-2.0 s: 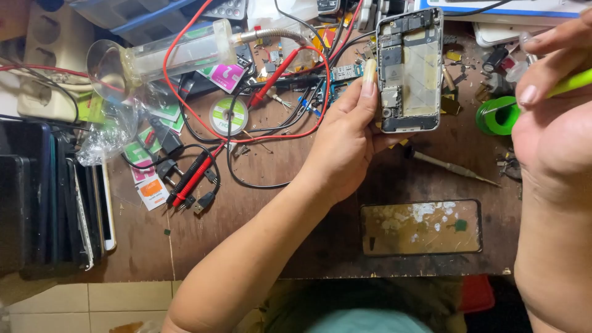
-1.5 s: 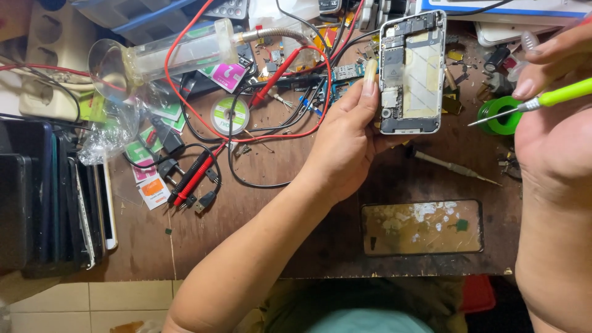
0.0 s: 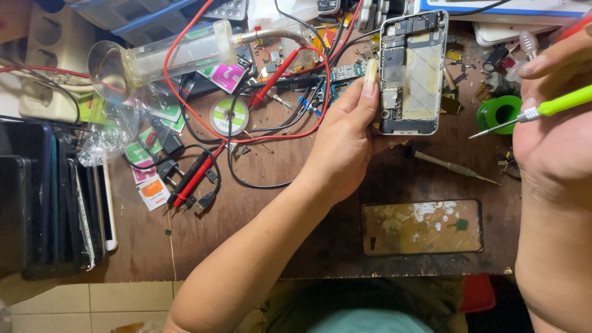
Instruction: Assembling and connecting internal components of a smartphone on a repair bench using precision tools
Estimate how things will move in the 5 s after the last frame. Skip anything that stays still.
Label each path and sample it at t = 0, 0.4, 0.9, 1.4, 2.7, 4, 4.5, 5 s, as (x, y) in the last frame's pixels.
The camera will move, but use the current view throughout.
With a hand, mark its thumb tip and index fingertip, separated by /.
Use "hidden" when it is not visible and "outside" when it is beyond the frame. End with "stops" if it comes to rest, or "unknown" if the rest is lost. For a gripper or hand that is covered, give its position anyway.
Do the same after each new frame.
opened smartphone chassis: (412, 74) (404, 68) (397, 68) (401, 72) (388, 193) (400, 184) stops
lime green screwdriver: (550, 107) (537, 100) (454, 144) (464, 135) stops
green solder wire spool: (499, 116) (499, 116) (499, 116) (499, 116) (499, 116) (502, 116) (558, 82) (523, 101)
left hand: (373, 83)/(399, 81) (361, 76)/(389, 75) (356, 75)/(368, 50) (363, 76)/(384, 63) (330, 59)/(360, 63) (382, 67)/(392, 82) (385, 68)/(397, 83) (372, 60)/(386, 76)
right hand: outside/(533, 73) (567, 44)/(524, 36) (443, 151)/(444, 127) (456, 133)/(462, 107) (413, 180)/(393, 169) (499, 143)/(523, 118) (590, 86)/outside (537, 91)/(549, 96)

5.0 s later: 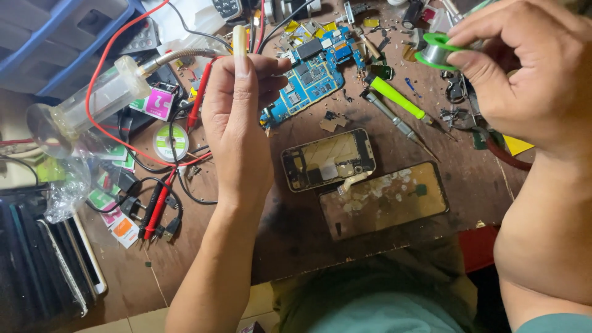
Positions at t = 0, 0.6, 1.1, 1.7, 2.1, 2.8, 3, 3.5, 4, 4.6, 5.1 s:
green solder wire spool: (438, 53) (419, 81) stops
white and gray toothbrush with tweezers: (455, 14) (455, 14) (455, 14) (455, 14) (455, 14) (455, 14) (455, 14) (455, 14) (455, 14) (455, 14) (504, 57)
left hand: (241, 62)/(270, 71) (182, 64)/(209, 70) (159, 68)/(201, 69) (263, 83)/(284, 87) (294, 91)/(304, 96) (362, 144)/(348, 135) (357, 150)/(344, 124) (336, 148)/(330, 145) (284, 104)/(267, 96) (300, 111)/(282, 106) (303, 113)/(283, 105)
right hand: (444, 40)/(458, 42) (419, 97)/(430, 83) (411, 95)/(425, 67) (367, 97)/(381, 94) (340, 127)/(349, 125) (358, 124)/(372, 120) (364, 112)/(370, 103) (388, 116)/(390, 101) (474, 44)/(477, 33) (476, 103)/(508, 47) (501, 82)/(519, 40)

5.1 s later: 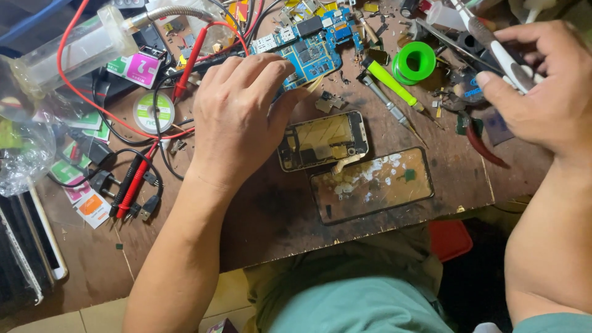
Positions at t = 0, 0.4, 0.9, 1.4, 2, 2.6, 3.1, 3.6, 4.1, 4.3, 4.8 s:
white and gray toothbrush with tweezers: (495, 48) (544, 20) (523, 42) (433, 9) stops
thin metal screwdriver bit: hidden hidden hidden hidden hidden hidden hidden hidden outside outside (347, 35)
left hand: (305, 84)/(286, 74) (308, 85)/(286, 75) (303, 86)/(281, 75) (294, 82)/(278, 70) (225, 45)/(231, 53) (182, 30)/(197, 41) (210, 38)/(216, 47) (215, 46)/(215, 50) (238, 50)/(237, 58) (261, 60)/(254, 61) (288, 74)/(284, 74)
right hand: (486, 76)/(505, 36) (539, 29)/(538, 20) (514, 57)/(528, 35) (502, 67)/(515, 31) (324, 51)/(304, 28) (307, 50)/(295, 36) (303, 19)/(298, 13) (291, 29)/(290, 12) outside outside (353, 18)/(361, 5)

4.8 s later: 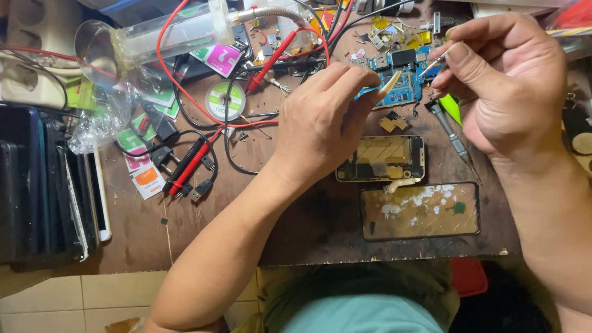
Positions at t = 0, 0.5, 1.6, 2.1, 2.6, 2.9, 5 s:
blue circuit board: (396, 87) (396, 87) (396, 87) (396, 87) (383, 81) (385, 80) (388, 51)
narrow L-shaped logic board: (384, 61) (384, 61) (381, 57) (415, 19) (442, 4) (446, 2) hidden
thin metal screwdriver bit: (437, 61) (438, 74) (426, 127) stops
left hand: (378, 89)/(372, 87) (375, 86)/(367, 85) (357, 108)/(349, 94) (385, 118)/(369, 65) (361, 112)/(358, 72) (360, 112)/(358, 76) (355, 66)/(351, 55)
right hand: (445, 46)/(455, 34) (439, 55)/(452, 45) (396, 76)/(394, 47) (425, 26)/(435, 14) (455, 15)/(461, 2) (456, 13)/(465, 1) unknown

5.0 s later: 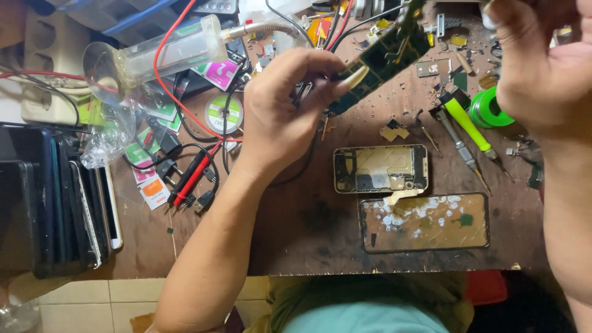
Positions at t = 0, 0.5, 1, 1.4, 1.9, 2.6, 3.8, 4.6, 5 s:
blue circuit board: (377, 67) (380, 81) (379, 99) (384, 99) stops
narrow L-shaped logic board: hidden hidden (455, 3) (427, 28) (384, 77) (380, 79) stops
tiny metal part: hidden hidden hidden hidden hidden hidden hidden (394, 42) (398, 105)
left hand: (346, 81)/(340, 70) (350, 80)/(352, 76) (350, 75)/(364, 75) (399, 138)/(379, 127) (411, 163)/(389, 155) (399, 146)/(371, 144) (394, 133)/(367, 136) (409, 162)/(393, 150) (383, 116)/(391, 104)

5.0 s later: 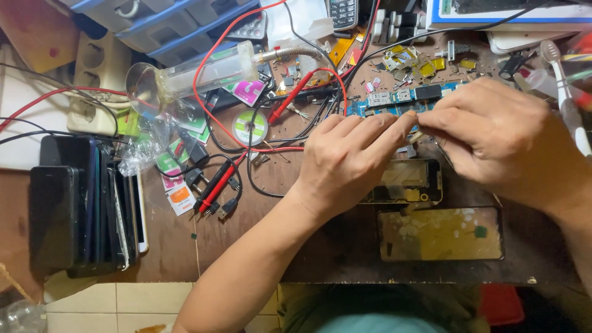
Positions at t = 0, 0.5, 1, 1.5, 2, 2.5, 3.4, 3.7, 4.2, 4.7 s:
opened smartphone chassis: (402, 183) (402, 183) (402, 183) (402, 183) (402, 183) (402, 183) (402, 183) (402, 183) (468, 179) (479, 181)
tiny metal part: (416, 120) (415, 137) (418, 136) (428, 80) hidden hidden hidden hidden hidden hidden
left hand: (404, 129)/(411, 119) (406, 130)/(398, 141) (411, 136)/(408, 137) (436, 187)/(422, 170) (449, 220)/(436, 196) (439, 210)/(441, 185) (409, 214)/(407, 157) (386, 215)/(399, 161) (387, 218)/(403, 162) (389, 217)/(419, 168)
right hand: (430, 125)/(423, 121) (422, 142)/(427, 133) (420, 135)/(434, 134) (445, 78)/(439, 77) (367, 64)/(358, 55) (413, 66)/(406, 63) (535, 75)/(543, 69) (538, 71)/(543, 70) (545, 76)/(549, 68) (576, 79)/(573, 63)

